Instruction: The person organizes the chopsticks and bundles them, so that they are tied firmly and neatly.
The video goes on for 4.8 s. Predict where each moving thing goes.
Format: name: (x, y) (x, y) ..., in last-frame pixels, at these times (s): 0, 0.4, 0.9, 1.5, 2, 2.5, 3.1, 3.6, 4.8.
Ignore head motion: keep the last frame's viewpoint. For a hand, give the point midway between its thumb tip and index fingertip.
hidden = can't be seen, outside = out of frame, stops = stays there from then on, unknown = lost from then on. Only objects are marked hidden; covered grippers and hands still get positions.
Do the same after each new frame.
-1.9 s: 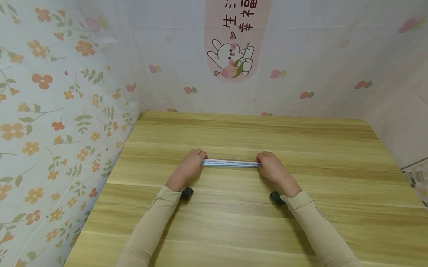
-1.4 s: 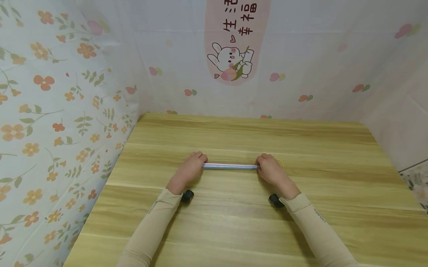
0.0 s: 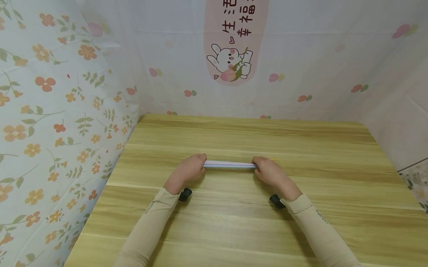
bundle of pastel chopsticks: (230, 165) (230, 165) (230, 163) (232, 162) (233, 160) (233, 160) (232, 157) stops
left hand: (205, 166) (205, 165) (205, 160) (209, 160) (213, 162) (212, 160) (211, 155) (212, 153) (207, 149)
right hand: (258, 169) (258, 169) (257, 169) (258, 167) (260, 163) (261, 161) (261, 159) stops

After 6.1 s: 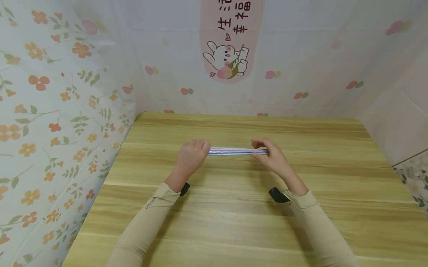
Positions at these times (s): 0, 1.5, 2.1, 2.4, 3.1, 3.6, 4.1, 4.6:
right hand: (253, 148) (263, 138) (259, 138) (259, 138) (260, 139) (270, 137) (279, 141) (278, 152)

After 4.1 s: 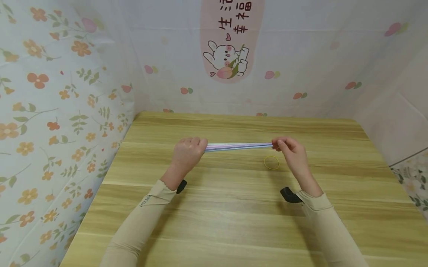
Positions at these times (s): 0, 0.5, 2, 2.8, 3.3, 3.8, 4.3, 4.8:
yellow rubber band: (271, 162) (271, 162) (269, 162) (269, 164) (272, 153) (271, 147) (268, 146) (263, 146)
right hand: (278, 141) (277, 152) (275, 166) (274, 156) (277, 144) (278, 138) (277, 138) (271, 140)

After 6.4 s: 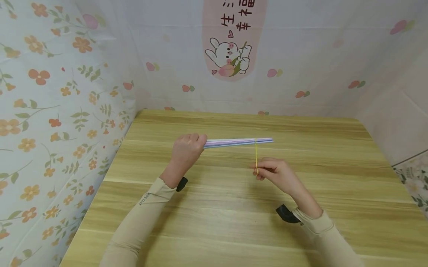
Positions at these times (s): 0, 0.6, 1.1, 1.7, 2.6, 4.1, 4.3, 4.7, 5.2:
bundle of pastel chopsticks: (231, 142) (231, 141) (234, 142) (236, 145) (238, 150) (236, 149) (236, 147) (234, 145) (233, 142)
yellow rubber band: (256, 156) (257, 156) (264, 151) (269, 150) (266, 150) (262, 153) stops
right hand: (255, 169) (263, 153) (271, 148) (277, 145) (267, 150) (268, 153) (270, 153) (270, 158) (264, 165)

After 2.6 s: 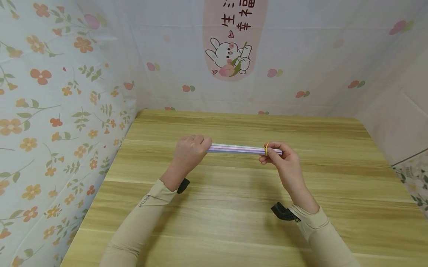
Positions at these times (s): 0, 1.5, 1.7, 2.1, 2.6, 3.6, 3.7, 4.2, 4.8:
bundle of pastel chopsticks: (239, 149) (236, 148) (236, 147) (234, 144) (233, 142) (233, 141) (233, 141) (234, 146) (235, 148)
left hand: (204, 142) (204, 142) (202, 141) (200, 139) (196, 139) (203, 141) (203, 141) (196, 142) (198, 142)
right hand: (268, 149) (269, 153) (270, 152) (271, 158) (264, 164) (264, 153) (267, 152) (278, 152) (276, 149)

